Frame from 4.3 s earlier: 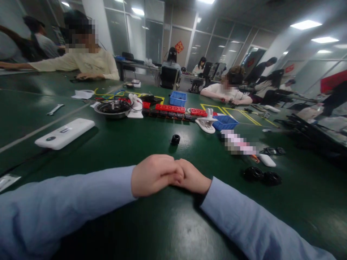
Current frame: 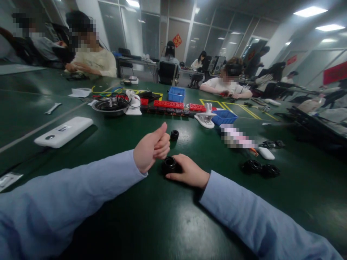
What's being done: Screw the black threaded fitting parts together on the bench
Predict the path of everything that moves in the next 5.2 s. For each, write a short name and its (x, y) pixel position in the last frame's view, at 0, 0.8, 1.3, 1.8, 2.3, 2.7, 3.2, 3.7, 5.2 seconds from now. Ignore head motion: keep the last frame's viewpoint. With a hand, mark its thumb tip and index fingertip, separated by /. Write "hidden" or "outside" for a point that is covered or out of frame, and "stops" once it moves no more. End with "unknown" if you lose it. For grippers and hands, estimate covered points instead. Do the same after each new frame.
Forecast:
left hand: (174, 125)/(157, 150) (164, 169)/(171, 157) (177, 171)/(166, 158) (179, 170)/(165, 160) (182, 165)/(162, 158) (185, 154)/(179, 163) (177, 164)/(184, 157) (164, 165)/(177, 160) (171, 168)/(165, 159)

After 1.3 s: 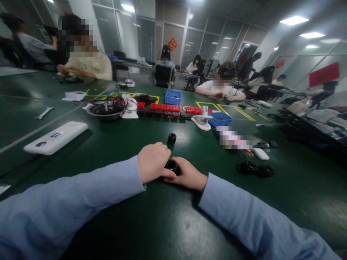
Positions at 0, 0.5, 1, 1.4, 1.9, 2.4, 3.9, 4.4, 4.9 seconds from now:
black threaded fitting: (172, 168) (174, 167) (172, 167) (169, 174) (169, 171) (169, 169) (170, 168) (172, 168) (173, 167)
left hand: (175, 175)/(164, 162) (177, 174)/(163, 164) (180, 169)/(160, 162) (183, 159)/(177, 168) (175, 169)/(182, 161) (162, 169)/(176, 164) (170, 173)/(163, 163) (175, 173)/(160, 163) (177, 172)/(161, 164)

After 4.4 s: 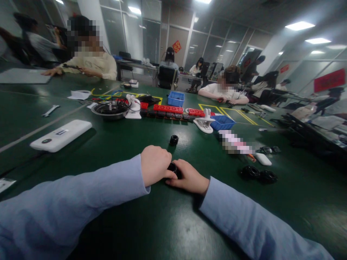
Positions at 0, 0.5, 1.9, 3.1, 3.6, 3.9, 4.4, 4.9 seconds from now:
left hand: (177, 175)/(162, 165) (179, 174)/(163, 166) (181, 176)/(162, 168) (165, 171)/(178, 169) (166, 175)/(175, 164) (169, 177)/(168, 165) (176, 177)/(166, 164) (176, 178)/(168, 161)
right hand: (166, 183)/(171, 173) (166, 183)/(171, 174) (169, 180)/(171, 172) (167, 182)/(164, 169) (167, 183)/(165, 168) (166, 183)/(167, 171) (165, 180)/(170, 172) (166, 180)/(165, 169)

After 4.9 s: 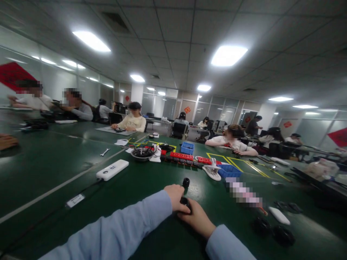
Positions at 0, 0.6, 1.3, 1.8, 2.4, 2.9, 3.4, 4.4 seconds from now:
black threaded fitting: (184, 202) (181, 200) (181, 192) (183, 195) (184, 198) stops
left hand: (188, 213)/(181, 197) (187, 205)/(181, 195) (189, 197)/(177, 192) (185, 198)/(186, 183) (181, 199)/(189, 192) (181, 198)/(189, 193) (181, 200)/(189, 195) (185, 204)/(183, 193)
right hand: (180, 215)/(179, 205) (178, 210)/(178, 203) (179, 201)/(178, 196) (180, 205)/(180, 198) (179, 208)/(179, 196) (179, 208)/(180, 195) (180, 209)/(180, 196) (179, 208)/(183, 200)

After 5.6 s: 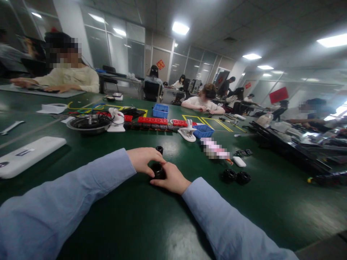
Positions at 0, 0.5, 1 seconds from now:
left hand: (153, 176)/(166, 166) (151, 173)/(162, 168) (152, 174)/(159, 167)

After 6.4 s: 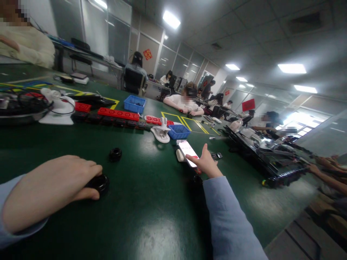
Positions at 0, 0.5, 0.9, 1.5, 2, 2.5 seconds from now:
black threaded fitting: (98, 185) (99, 184) (100, 183) (101, 185) (81, 239) (91, 207)
left hand: (94, 188)/(96, 179) (96, 191)/(97, 178) (95, 195)/(95, 177) (93, 208)/(105, 176) (57, 255)/(97, 225) (74, 225)/(87, 199)
right hand: (186, 154)/(205, 143) (104, 220)/(118, 178) (96, 213)/(103, 190) (91, 210)/(93, 188) outside/(63, 243) (69, 237)/(86, 217)

